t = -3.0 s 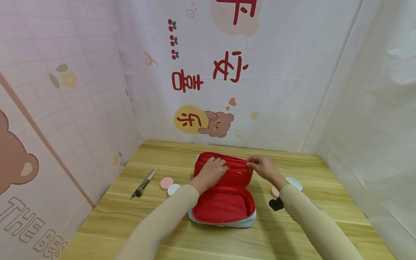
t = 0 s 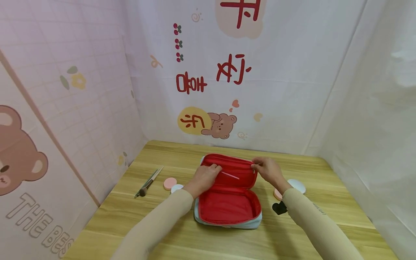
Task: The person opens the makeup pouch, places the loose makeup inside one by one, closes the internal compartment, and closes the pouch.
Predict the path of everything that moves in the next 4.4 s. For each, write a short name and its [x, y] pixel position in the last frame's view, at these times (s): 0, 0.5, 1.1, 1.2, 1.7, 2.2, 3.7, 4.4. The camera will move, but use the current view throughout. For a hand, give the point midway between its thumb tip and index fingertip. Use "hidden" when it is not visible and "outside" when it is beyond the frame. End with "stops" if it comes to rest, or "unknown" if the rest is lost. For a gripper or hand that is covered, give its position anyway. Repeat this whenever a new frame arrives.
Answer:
left hand: [218, 173] [220, 172] [211, 170] [209, 170] [185, 171] [154, 168] [138, 187] [135, 186]

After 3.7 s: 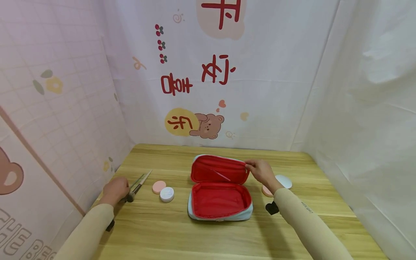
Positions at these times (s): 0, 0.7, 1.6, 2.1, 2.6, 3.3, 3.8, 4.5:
thin gray makeup brush: [136, 183] [135, 183] [138, 169] [150, 167] [172, 164] [194, 164] [208, 165] [220, 165]
left hand: [125, 192] [122, 192] [130, 174] [142, 171] [164, 169] [186, 165] [200, 166] [213, 166]

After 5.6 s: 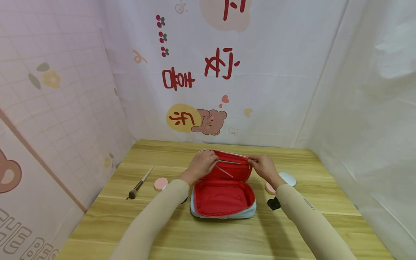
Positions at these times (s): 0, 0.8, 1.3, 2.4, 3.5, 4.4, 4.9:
left hand: [218, 161] [219, 161] [220, 164] [210, 165] [209, 164] [187, 164] [164, 160]

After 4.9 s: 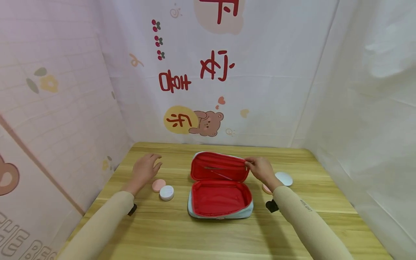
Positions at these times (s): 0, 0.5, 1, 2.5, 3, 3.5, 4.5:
large powder brush with cream handle: [138, 184] [138, 184] [140, 183] [140, 180] [146, 168] [156, 163] [185, 160]
left hand: [161, 162] [144, 167] [138, 179] [138, 184] [141, 172] [151, 166] [178, 161]

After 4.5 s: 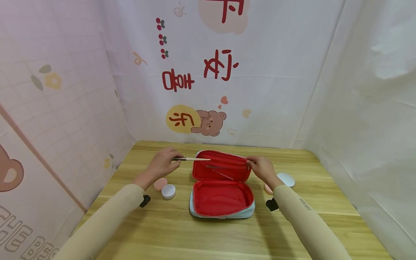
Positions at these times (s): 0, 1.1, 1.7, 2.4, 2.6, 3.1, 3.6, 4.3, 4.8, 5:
large powder brush with cream handle: [188, 159] [212, 158] [214, 160] [222, 168] [223, 169] stops
left hand: [181, 161] [208, 158] [213, 160] [217, 166] [218, 169] [216, 168] [216, 170] [212, 168] [197, 167] [186, 165]

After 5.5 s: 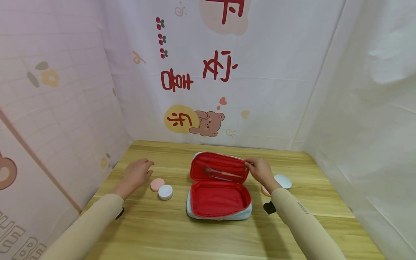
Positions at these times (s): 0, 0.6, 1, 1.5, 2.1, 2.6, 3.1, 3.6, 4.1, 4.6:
thin cream makeup brush: [133, 185] [133, 185] [135, 184] [135, 184] [138, 184] [137, 174] [148, 162] [168, 157] [179, 156] [183, 155]
left hand: [152, 170] [134, 180] [131, 186] [127, 191] [126, 191] [128, 181] [139, 167] [158, 160] [169, 159] [173, 158]

